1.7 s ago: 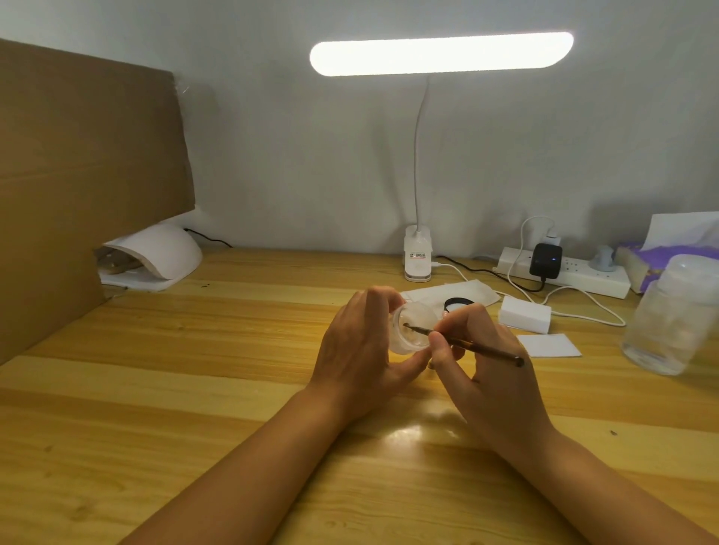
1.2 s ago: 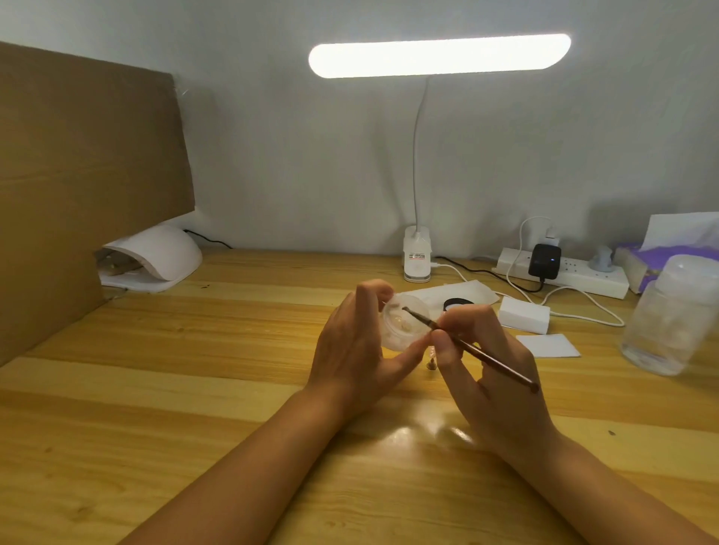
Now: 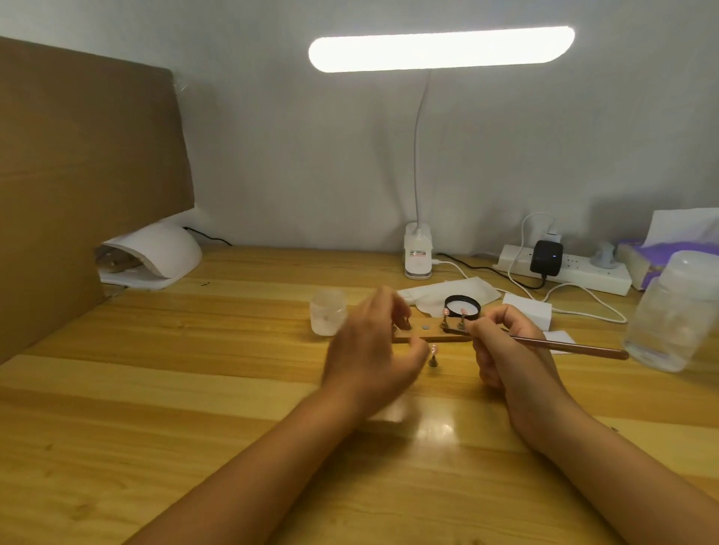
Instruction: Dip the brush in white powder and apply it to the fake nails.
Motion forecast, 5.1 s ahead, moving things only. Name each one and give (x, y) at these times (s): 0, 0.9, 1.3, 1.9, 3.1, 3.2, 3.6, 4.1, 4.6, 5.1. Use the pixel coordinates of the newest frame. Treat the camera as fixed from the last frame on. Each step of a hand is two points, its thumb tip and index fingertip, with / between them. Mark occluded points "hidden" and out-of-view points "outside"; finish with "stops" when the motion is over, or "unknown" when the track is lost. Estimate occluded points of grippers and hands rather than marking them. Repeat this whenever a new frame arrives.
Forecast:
brown nail brush: (537, 343) (517, 347) (511, 352) (512, 350) (513, 347) (512, 348) (525, 344) stops
left hand: (424, 337)/(410, 313) (430, 356)/(434, 353) stops
right hand: (465, 320)/(469, 326) (446, 327)/(456, 339) (441, 334)/(450, 343) (440, 328)/(450, 339) (444, 339)/(453, 345) (444, 338)/(453, 346) (455, 330)/(462, 339) (454, 333)/(465, 339) (451, 337)/(461, 342) (452, 340)/(464, 344)

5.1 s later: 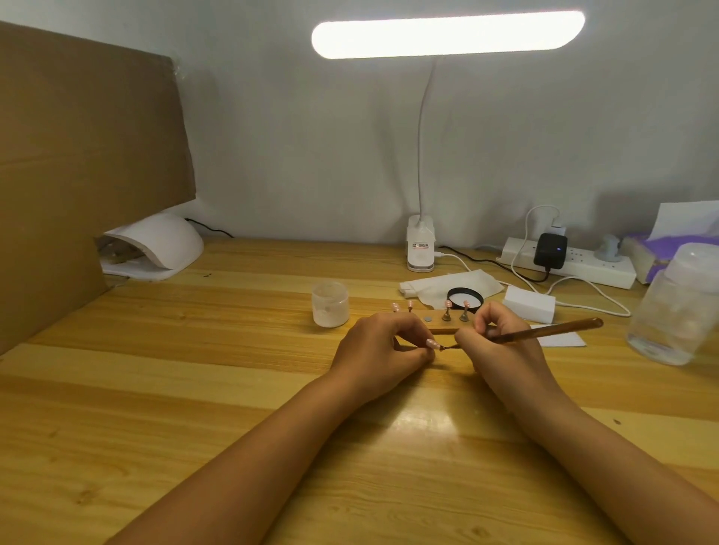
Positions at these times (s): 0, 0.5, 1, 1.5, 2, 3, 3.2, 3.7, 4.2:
brown nail brush: (522, 335) (531, 345) (479, 352) (482, 350) (480, 347) (470, 348) (461, 360) stops
wooden nail stand: (435, 325) (435, 325) (435, 325) (435, 325) (433, 326) (439, 335) (436, 338) (432, 339) (437, 334)
fake nail on metal holder: (431, 344) (429, 335) (436, 326) (445, 323) (450, 319) (447, 329) hidden hidden hidden
fake nail on metal holder: (410, 307) (410, 307) (410, 307) (410, 307) (410, 307) (410, 307) (430, 332) stops
left hand: (435, 351)/(439, 345) (434, 338)/(437, 336) (431, 328)/(442, 320) (419, 322)/(400, 300) (413, 336)/(405, 301) (424, 349)/(427, 309) (429, 350)/(429, 306) (426, 340)/(414, 306) (422, 328)/(423, 307)
right hand: (455, 332)/(466, 336) (469, 296)/(470, 305) (430, 336)/(447, 299) (440, 331)/(454, 296) (445, 326)/(456, 294) (439, 337)/(446, 297) (432, 343)/(434, 306) stops

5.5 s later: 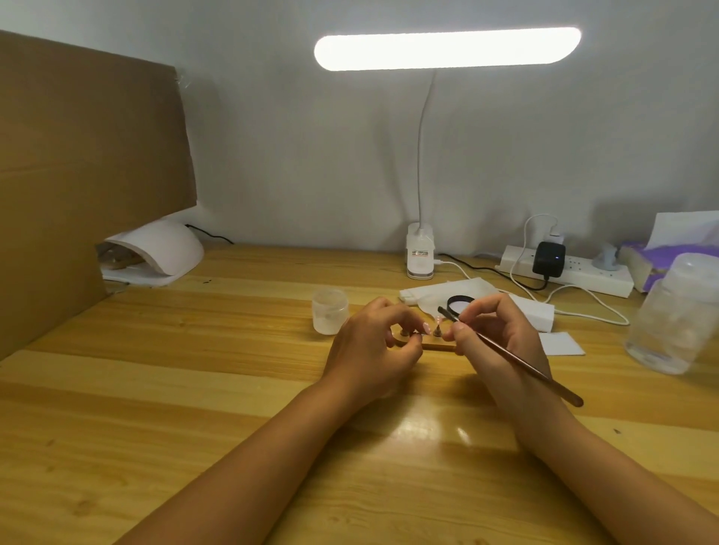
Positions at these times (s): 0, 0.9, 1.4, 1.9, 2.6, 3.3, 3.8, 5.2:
brown nail brush: (511, 357) (522, 350) (520, 349) (520, 349) (535, 349) (476, 355) stops
fake nail on metal holder: (426, 329) (427, 334) (428, 335) (428, 333) (424, 332) (431, 329) (441, 332) (427, 334)
left hand: (421, 337)/(430, 328) (428, 343)/(431, 336) (428, 343)/(429, 336) (426, 339)/(429, 333) (423, 337)/(428, 331) (427, 332)/(433, 326) (421, 330)/(413, 308) (431, 354)/(415, 328)
right hand: (446, 325)/(456, 317) (450, 324)/(458, 336) (448, 321)/(456, 334) (449, 319)/(456, 331) (458, 325)/(465, 335) (432, 339)/(449, 300) (436, 340)/(450, 307) (437, 322)/(439, 313)

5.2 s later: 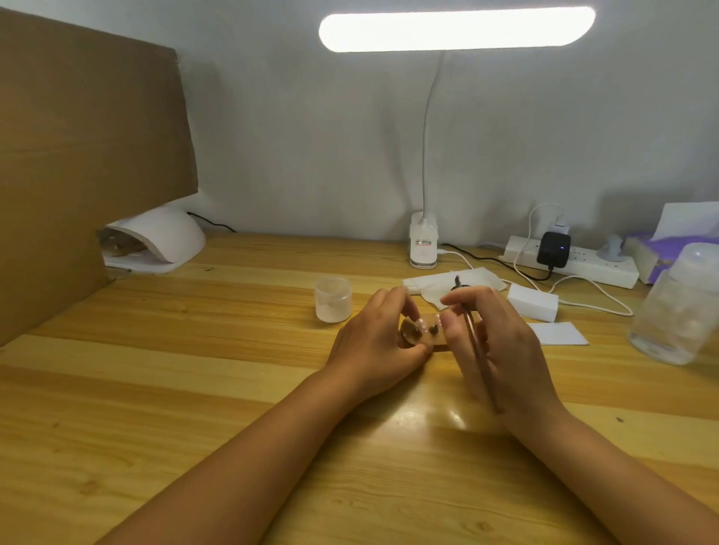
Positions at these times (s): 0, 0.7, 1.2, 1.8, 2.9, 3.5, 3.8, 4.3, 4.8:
brown nail brush: (479, 348) (480, 360) (490, 364) (488, 364) (477, 361) (493, 364) (513, 337) (490, 331) (492, 330)
left hand: (434, 342)/(418, 316) (428, 336)/(414, 311) (430, 336)/(412, 314) (427, 336)/(413, 314) (428, 333)/(414, 313) (430, 334)/(412, 312) (425, 335)/(415, 304) (424, 333)/(420, 302) (427, 332)/(415, 305)
right hand: (441, 309)/(443, 301) (429, 337)/(440, 328) (435, 341)/(446, 333) (431, 343)/(445, 338) (426, 339)/(436, 329) (439, 331)/(448, 324) (479, 301)/(477, 292) (463, 330)/(469, 295) (470, 321)/(474, 295)

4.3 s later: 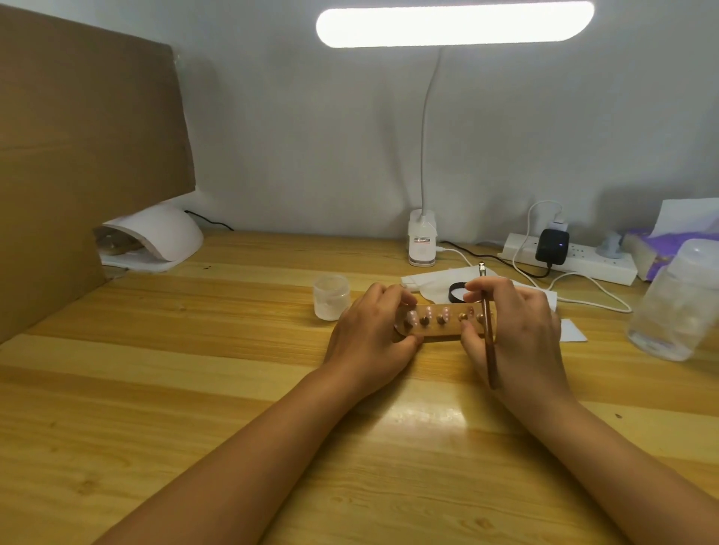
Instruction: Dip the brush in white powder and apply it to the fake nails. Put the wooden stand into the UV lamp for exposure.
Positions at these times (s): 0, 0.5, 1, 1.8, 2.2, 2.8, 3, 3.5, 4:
brown nail brush: (489, 328) (491, 327) (487, 331) (468, 349) (463, 341) (496, 329) (484, 351) (467, 350) (469, 331)
small translucent jar: (331, 297) (331, 297) (331, 297) (331, 297) (333, 292) (404, 306) (409, 310) (415, 316) (416, 318)
fake nail on metal holder: (465, 316) (467, 316) (464, 320) (440, 338) (440, 334) (442, 334) (442, 334) hidden hidden
left hand: (423, 330)/(419, 300) (426, 330)/(414, 303) (425, 325)/(408, 302) (404, 302)/(391, 288) (357, 300)/(312, 264) (423, 321)/(389, 269) (428, 329)/(395, 277) (435, 339)/(404, 284) (435, 338)/(407, 284)
right hand: (462, 327)/(468, 292) (469, 318)/(473, 292) (466, 317)/(470, 291) (433, 342)/(441, 305) (431, 343)/(439, 299) (472, 297)/(464, 266) (456, 319)/(464, 305) (433, 335)/(436, 331) (438, 323)/(437, 319)

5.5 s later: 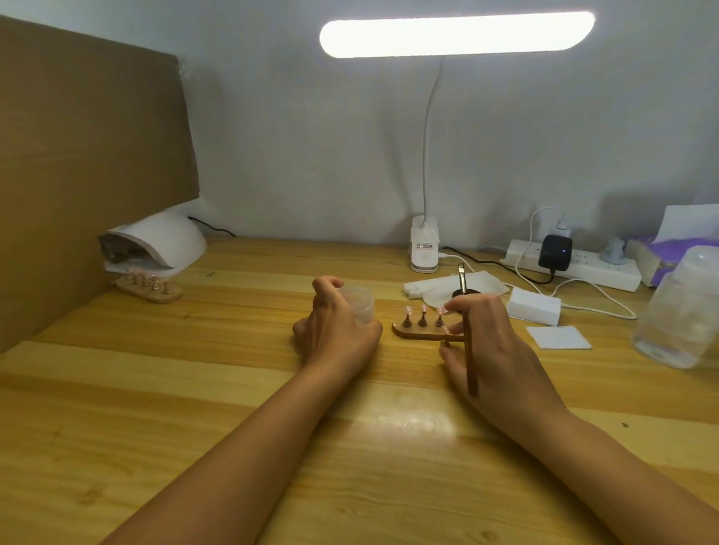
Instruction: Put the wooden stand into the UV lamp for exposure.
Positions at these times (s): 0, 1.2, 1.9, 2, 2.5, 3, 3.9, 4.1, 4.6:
brown nail brush: (469, 333) (480, 347) (529, 337) (525, 339) (519, 341) (536, 336) (523, 340) (531, 338) (521, 341)
fake nail on metal holder: (446, 343) (427, 340) stops
left hand: (372, 318)/(340, 285) (428, 344)/(431, 340) (435, 345)/(436, 343) stops
right hand: (439, 352)/(447, 306) (439, 331)/(455, 323) (459, 320)/(470, 329) (457, 319)/(469, 329) (452, 325)/(463, 331) (466, 301)/(467, 308) (457, 328)/(465, 334) (462, 325)/(471, 333) (454, 322)/(464, 333)

